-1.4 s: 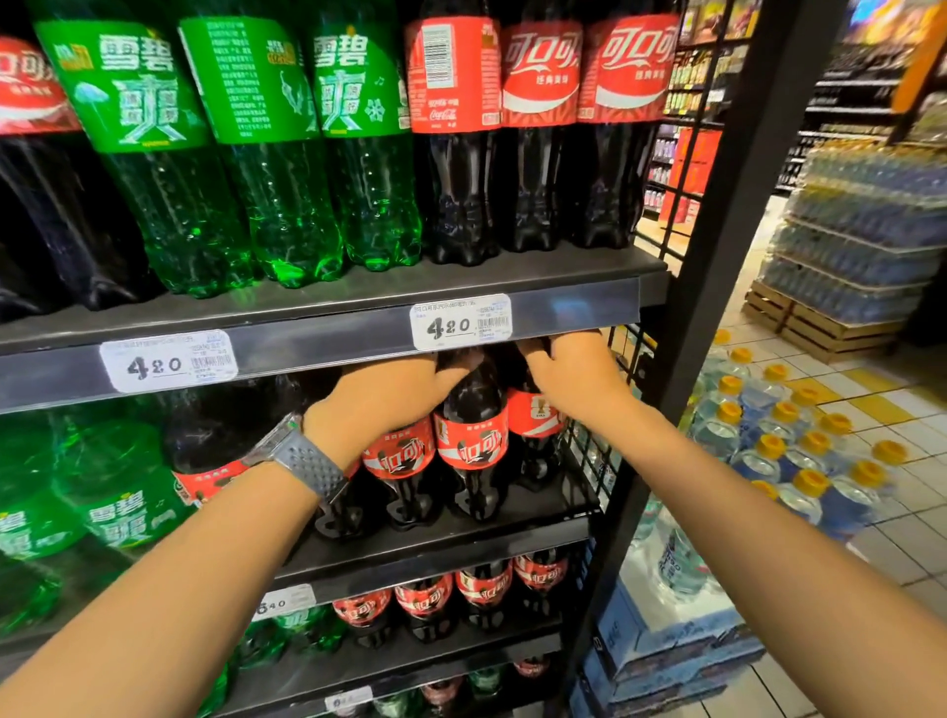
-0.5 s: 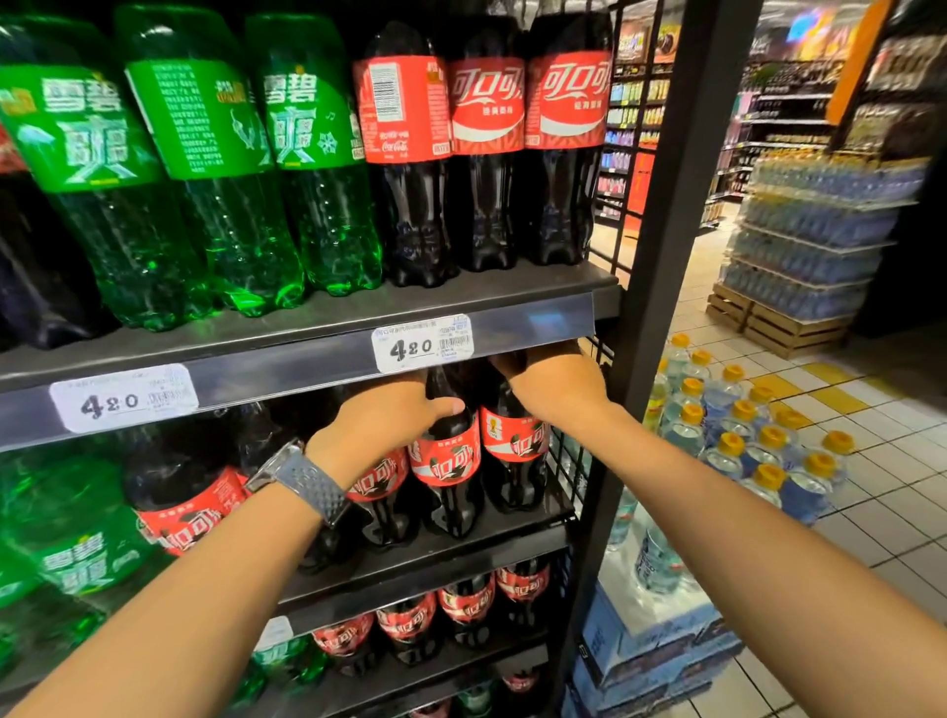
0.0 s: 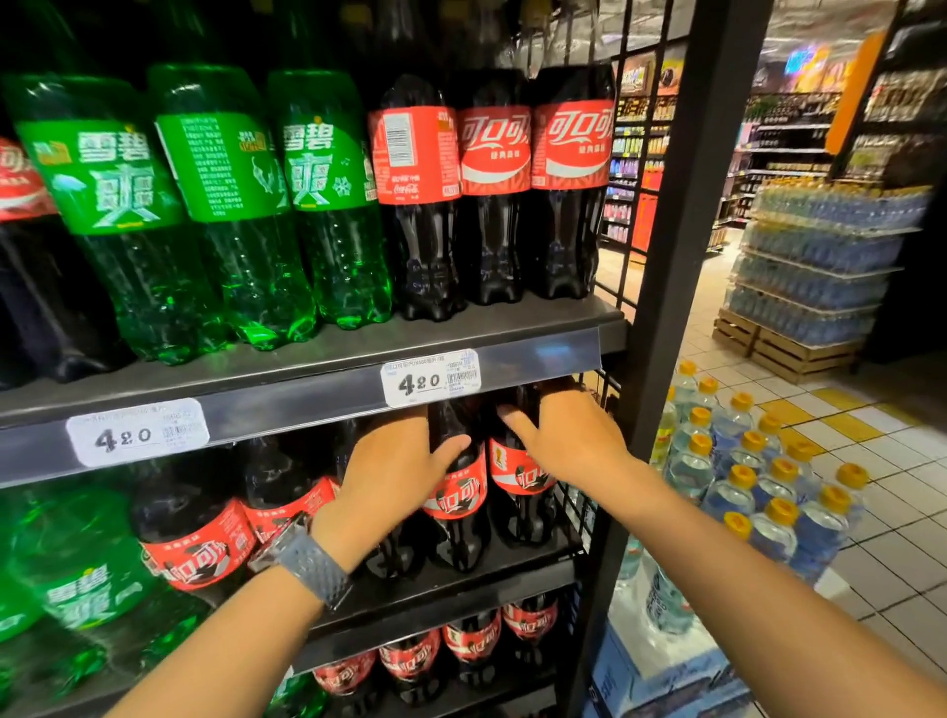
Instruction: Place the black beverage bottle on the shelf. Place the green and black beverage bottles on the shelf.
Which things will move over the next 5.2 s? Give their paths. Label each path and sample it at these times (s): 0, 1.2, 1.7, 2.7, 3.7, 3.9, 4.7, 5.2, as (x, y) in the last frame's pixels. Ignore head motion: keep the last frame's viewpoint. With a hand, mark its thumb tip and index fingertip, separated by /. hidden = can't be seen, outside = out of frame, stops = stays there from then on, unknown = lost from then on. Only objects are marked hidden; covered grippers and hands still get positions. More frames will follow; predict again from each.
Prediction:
left hand: (466, 430)/(424, 424) (487, 636)/(480, 562) (482, 633)/(477, 561) (508, 241)/(528, 200) (503, 11)/outside outside outside outside
right hand: (506, 406)/(549, 437) (514, 568)/(554, 525) (511, 533)/(537, 490) (538, 283)/(561, 216) (596, 13)/(593, 8) (598, 7)/(579, 14) outside (391, 7)/outside

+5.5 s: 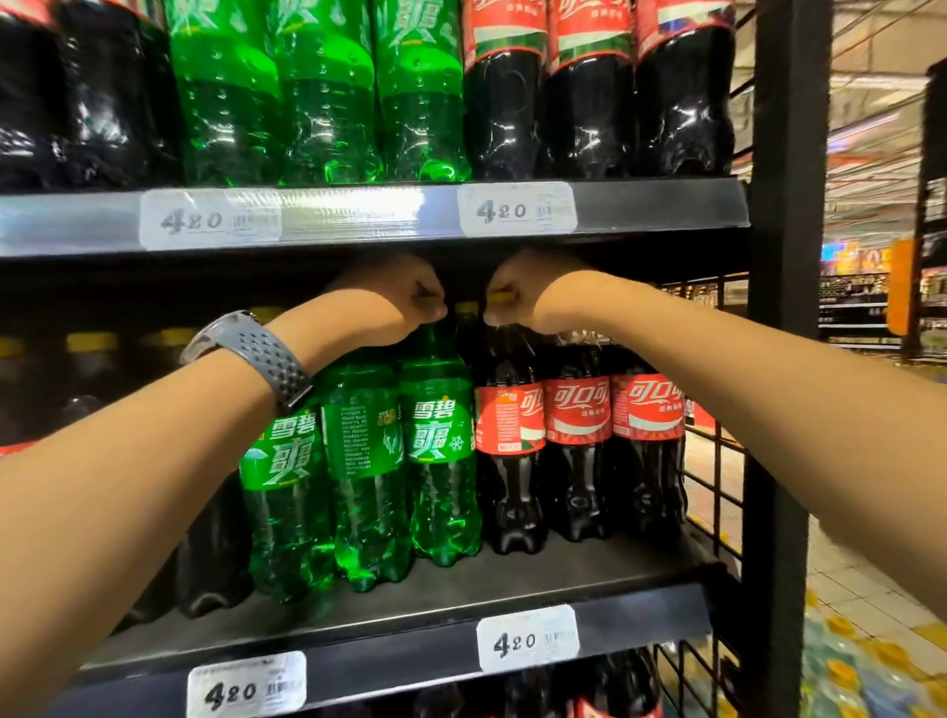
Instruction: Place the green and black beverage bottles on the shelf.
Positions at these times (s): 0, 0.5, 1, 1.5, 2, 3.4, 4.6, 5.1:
green Sprite bottle: (364, 441) (364, 441) (364, 441) (364, 441) (364, 441) (350, 445) stops
left hand: (445, 306)/(441, 305) (445, 312)/(438, 313) (447, 309)/(437, 308) (519, 310)/(493, 304) (515, 300)/(491, 300) (389, 315)/(346, 327) (281, 337)/(297, 309) (344, 309)/(334, 321)
right hand: (484, 318)/(498, 313) (481, 311)/(488, 309) (477, 307)/(491, 311) (533, 301)/(548, 299) (556, 310)/(556, 301) (354, 340)/(377, 329) (319, 333)/(360, 330) (327, 333)/(366, 334)

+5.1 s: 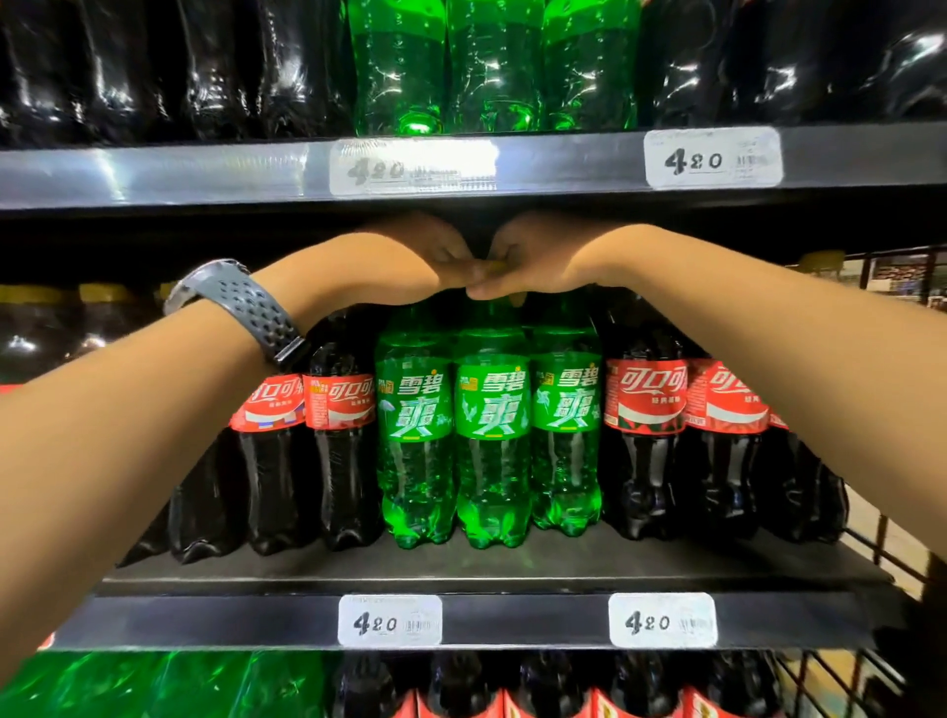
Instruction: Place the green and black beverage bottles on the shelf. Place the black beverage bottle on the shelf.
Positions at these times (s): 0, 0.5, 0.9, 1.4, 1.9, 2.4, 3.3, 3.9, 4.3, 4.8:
left hand: (486, 269)/(470, 282) (506, 288)/(458, 296) (506, 287)/(463, 296) (514, 347)/(457, 297) (517, 347)/(465, 294) (518, 347)/(462, 296) (422, 294)/(418, 288) (390, 270)/(389, 265) (292, 300)/(299, 293) (280, 299)/(284, 307)
right hand: (466, 293)/(500, 297) (530, 282)/(558, 286) (534, 274)/(552, 279) (533, 271)/(550, 278) (533, 273)/(553, 280) (533, 273)/(557, 282) (453, 297)/(467, 290) (432, 276)/(434, 250) (316, 284)/(328, 260) (315, 296)/(345, 308)

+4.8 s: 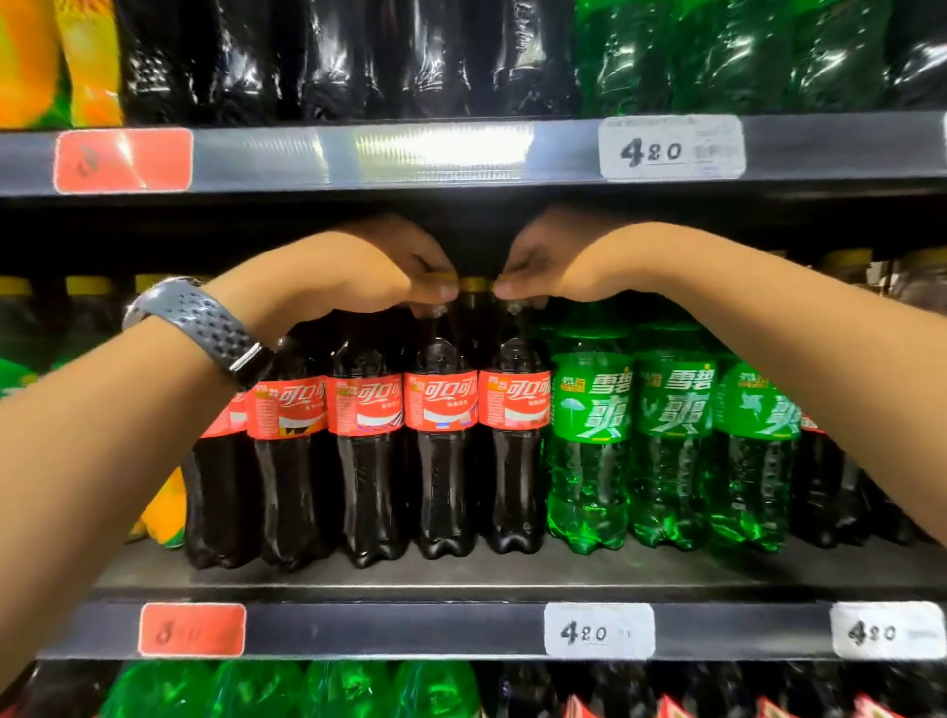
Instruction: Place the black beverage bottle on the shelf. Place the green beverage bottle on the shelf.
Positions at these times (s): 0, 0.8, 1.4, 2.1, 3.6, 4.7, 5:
small cola bottle with red label: (289, 420) (289, 420) (289, 420) (285, 421) (267, 423) (281, 422) (281, 422)
green and yellow Sprite tea bottle: hidden hidden (163, 423) (163, 423) (163, 423) (150, 424) (141, 420)
left hand: (458, 291)/(453, 300) (466, 287)/(446, 301) (369, 284)/(357, 292) (312, 290)/(312, 300) (200, 280)/(205, 281) (178, 280)/(173, 303) (169, 285)/(185, 292)
right hand: (490, 288)/(513, 301) (484, 285)/(511, 304) (367, 282)/(365, 256) (350, 287)/(348, 292) (226, 279)/(237, 260) (161, 302)/(212, 302) (172, 302)/(190, 286)

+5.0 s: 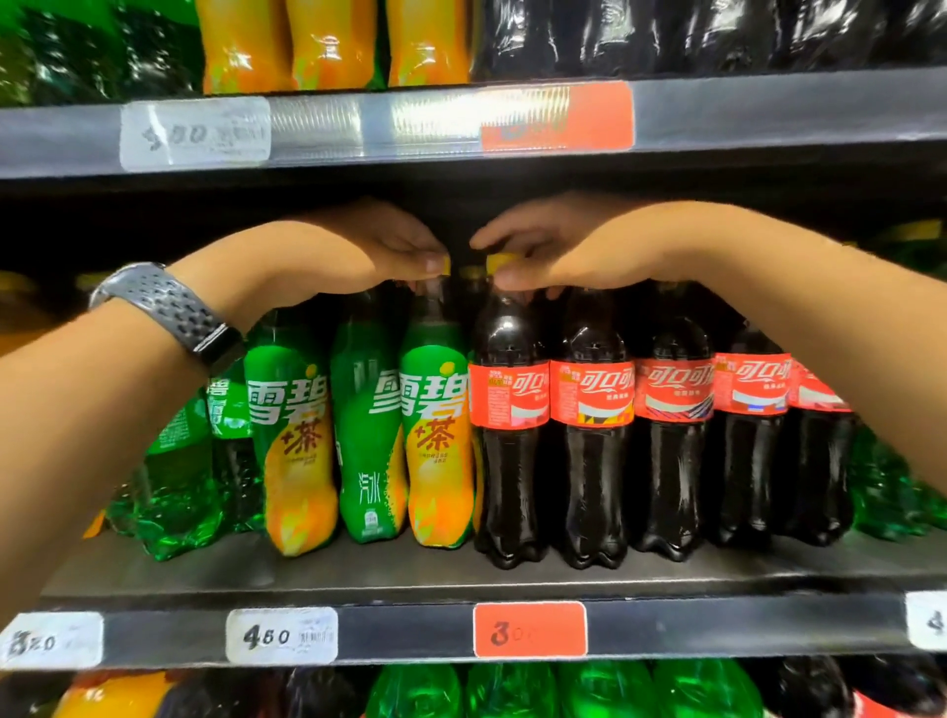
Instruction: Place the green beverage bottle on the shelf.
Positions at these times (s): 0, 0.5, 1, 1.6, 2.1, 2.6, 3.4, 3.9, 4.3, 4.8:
left hand: (448, 266)/(450, 274) (431, 265)/(433, 264) (395, 271)/(359, 295) (370, 276)/(382, 276) (359, 273)/(382, 276) (369, 276)/(352, 275) (363, 280)/(373, 280) (370, 291)/(383, 273) (306, 282)/(309, 278) (296, 281)/(309, 271)
right hand: (490, 281)/(477, 266) (472, 282)/(490, 281) (490, 276)/(480, 271) (492, 266)/(480, 250) (352, 283)/(381, 255) (401, 289)/(427, 283) (402, 282)/(434, 291) (393, 289)/(427, 278) (329, 293)/(341, 277) (331, 286)/(353, 278)

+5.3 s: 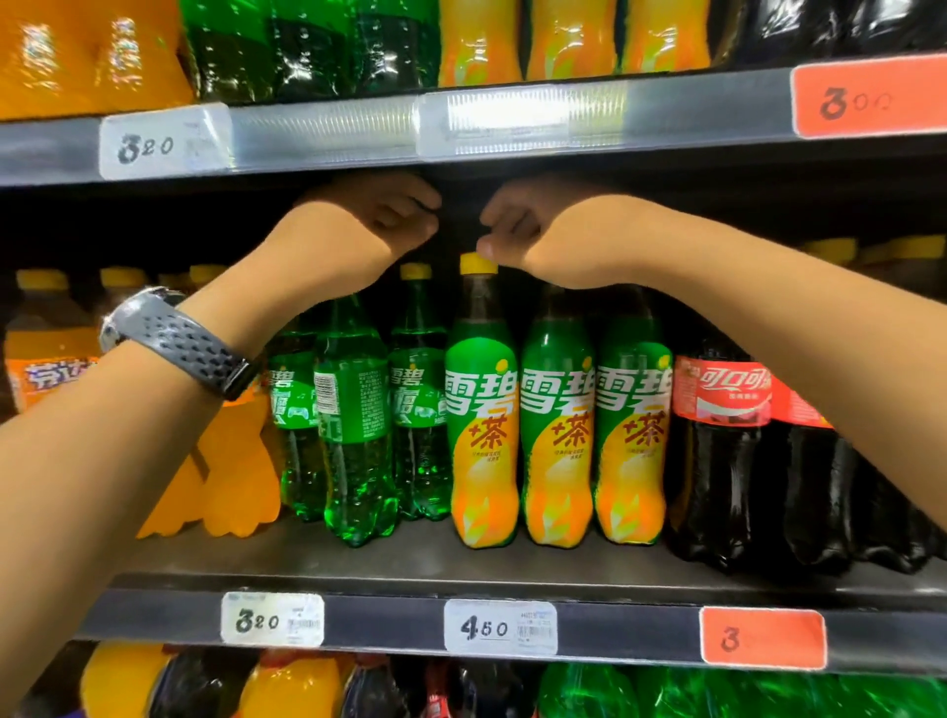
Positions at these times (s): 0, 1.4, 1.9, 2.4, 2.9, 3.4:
small green Sprite bottle: (420, 392) (407, 398) (402, 400) (405, 401) (403, 403) (394, 402)
small green Sprite bottle: (354, 404) (330, 403) (329, 405) (327, 404) (331, 402) (323, 402)
left hand: (432, 224)/(437, 205) (354, 278)/(357, 268) (336, 295)/(363, 266) (354, 290)/(366, 264) (361, 291)/(364, 268) (344, 254)/(346, 256)
right hand: (473, 248)/(480, 224) (384, 285)/(413, 282) (371, 282)/(394, 281) (380, 279)/(392, 288) (380, 275)/(390, 289) (347, 262)/(366, 259)

